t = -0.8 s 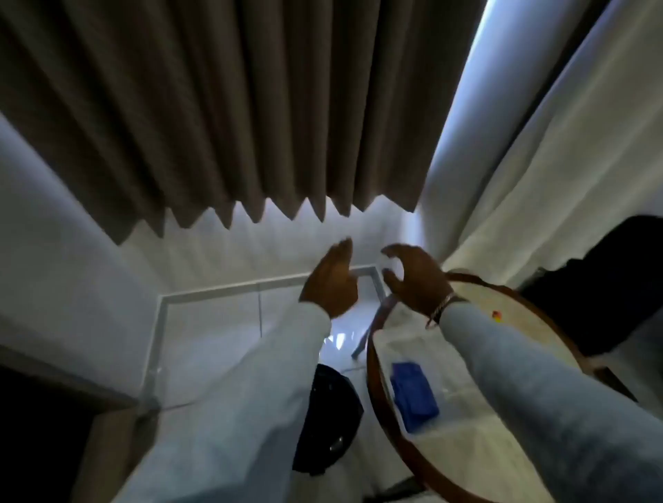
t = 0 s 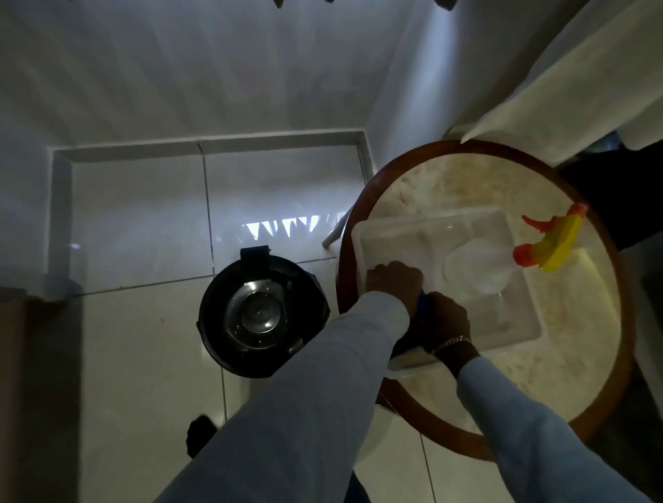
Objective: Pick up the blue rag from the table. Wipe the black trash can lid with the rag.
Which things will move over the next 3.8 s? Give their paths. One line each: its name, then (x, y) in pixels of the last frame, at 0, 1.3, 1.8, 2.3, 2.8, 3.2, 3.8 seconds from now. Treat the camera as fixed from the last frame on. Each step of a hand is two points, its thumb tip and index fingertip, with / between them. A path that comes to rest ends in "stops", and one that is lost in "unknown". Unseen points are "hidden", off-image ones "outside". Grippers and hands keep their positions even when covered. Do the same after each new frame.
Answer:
blue rag: (416, 324) (263, 295) (287, 306) (277, 328) (269, 309) (270, 305) (252, 314)
left hand: (409, 297)/(405, 280) (242, 349)/(237, 278) (241, 349)/(241, 277) (243, 344)/(241, 278) (240, 347)/(241, 277) (241, 346)/(240, 278) (243, 342)/(238, 280)
right hand: (409, 317)/(421, 307) (257, 324)/(264, 291) (263, 317)/(277, 294) (250, 329)/(276, 311) (245, 319)/(256, 294) (248, 303)/(263, 282) (230, 319)/(240, 293)

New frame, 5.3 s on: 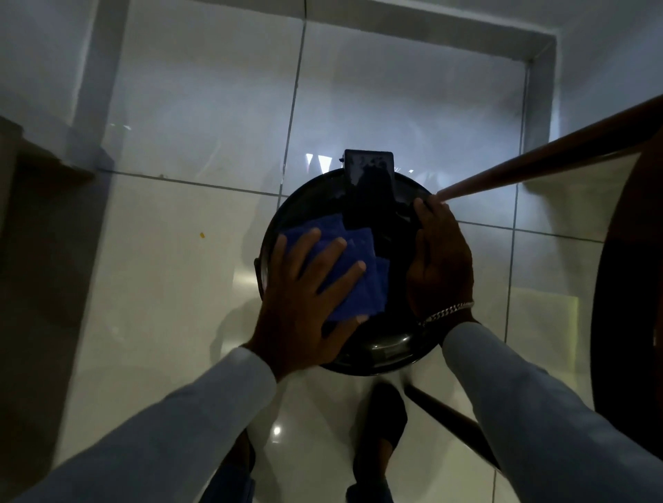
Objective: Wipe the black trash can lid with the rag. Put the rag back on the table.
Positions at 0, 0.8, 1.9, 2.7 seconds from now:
blue rag: (337, 268) (338, 279) (388, 317) hidden
left hand: (363, 311)/(357, 265) (377, 301)/(352, 266) (330, 254)/(340, 212) unknown
right hand: (419, 233)/(424, 204) (415, 231)/(427, 205) (359, 351)/(397, 287) unknown

